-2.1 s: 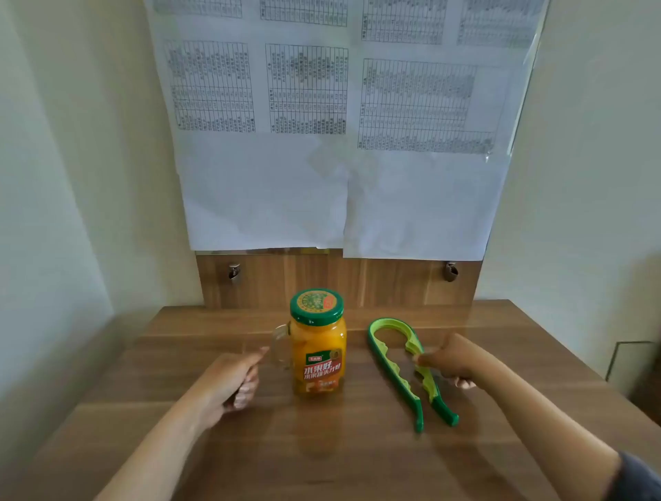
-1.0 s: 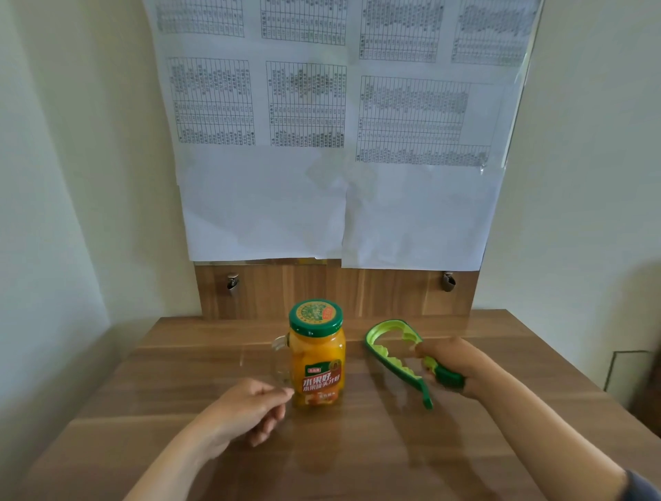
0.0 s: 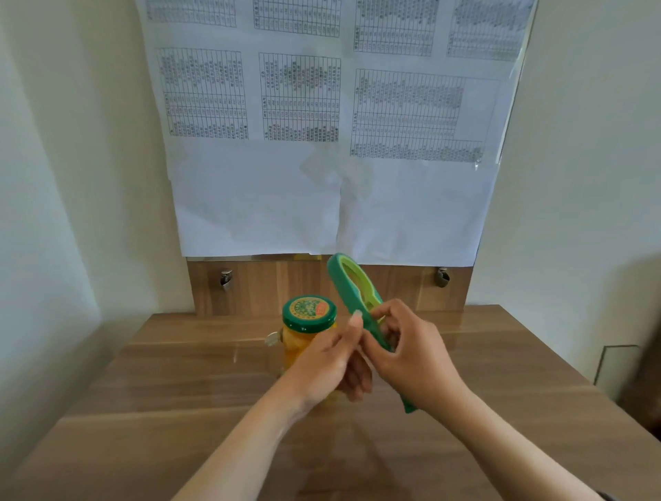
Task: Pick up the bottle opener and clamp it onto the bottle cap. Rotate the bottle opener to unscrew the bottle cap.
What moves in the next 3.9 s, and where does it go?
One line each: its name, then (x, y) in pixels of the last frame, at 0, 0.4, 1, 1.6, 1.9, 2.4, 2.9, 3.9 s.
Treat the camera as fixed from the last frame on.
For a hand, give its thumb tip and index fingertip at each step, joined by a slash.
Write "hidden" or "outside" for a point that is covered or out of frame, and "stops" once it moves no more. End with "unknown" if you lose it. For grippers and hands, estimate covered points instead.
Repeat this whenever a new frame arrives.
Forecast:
green jar opener: (366, 318) (350, 317) (345, 330) (345, 332) (350, 332) (353, 336) (353, 338) (345, 336)
left hand: (365, 315)/(376, 358) (359, 311)/(364, 357) (333, 314)/(334, 371) (331, 321)/(333, 368) (332, 323)/(333, 370) (336, 329)/(339, 369) (336, 325)/(365, 367) (281, 354)/(266, 344)
right hand: (357, 332)/(370, 325) (349, 340)/(354, 333) (360, 299)/(365, 330) (344, 300)/(343, 329) (348, 299)/(348, 325) (352, 304)/(352, 330) (355, 305)/(345, 304) (342, 378)/(351, 291)

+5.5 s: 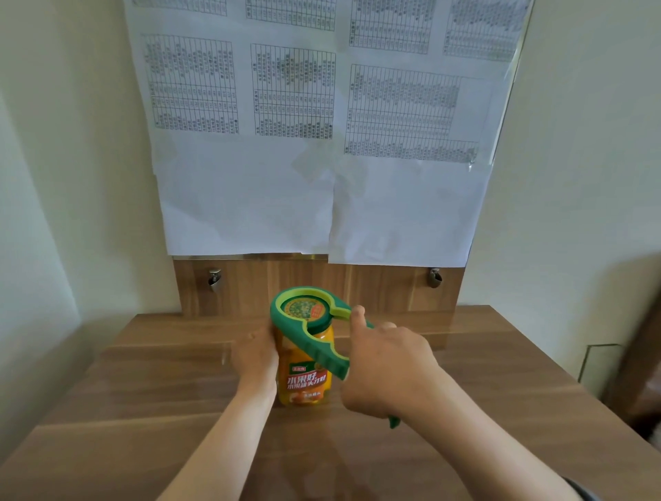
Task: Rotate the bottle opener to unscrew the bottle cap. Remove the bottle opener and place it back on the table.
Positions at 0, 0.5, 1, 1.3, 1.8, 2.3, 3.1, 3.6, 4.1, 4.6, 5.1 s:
green jar opener: (334, 341) (335, 339) (339, 338) (345, 332) (347, 316) (347, 309) (348, 280) (393, 278) (391, 353) (390, 362) (383, 372)
green jar lid: (305, 310) (303, 310) (302, 314) (301, 314) (303, 312) (304, 311) (310, 268) (377, 237) (376, 323) (374, 330) (372, 334)
right hand: (347, 373)/(350, 292) (359, 370)/(348, 291) (367, 367)/(344, 290) (374, 359)/(345, 286) (390, 337)/(338, 281) (389, 316)/(330, 273) (390, 312)/(344, 254) (388, 326)/(374, 282) (388, 368)/(373, 363) (385, 378)/(370, 376) (393, 395)/(391, 400)

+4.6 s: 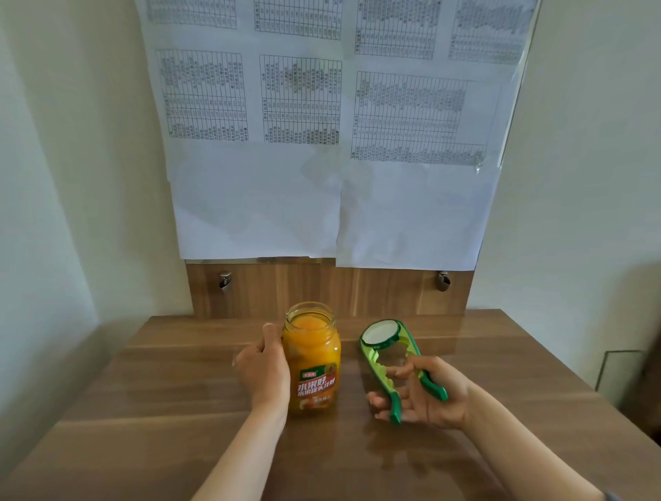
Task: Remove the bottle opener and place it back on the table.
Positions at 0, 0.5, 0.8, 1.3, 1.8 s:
green jar opener: (397, 366) (390, 376) (388, 376) (392, 381) (392, 382)
right hand: (392, 381)/(376, 380) (400, 399)/(398, 404) (401, 388)/(409, 400) (398, 398)/(428, 404) (395, 390)/(429, 407)

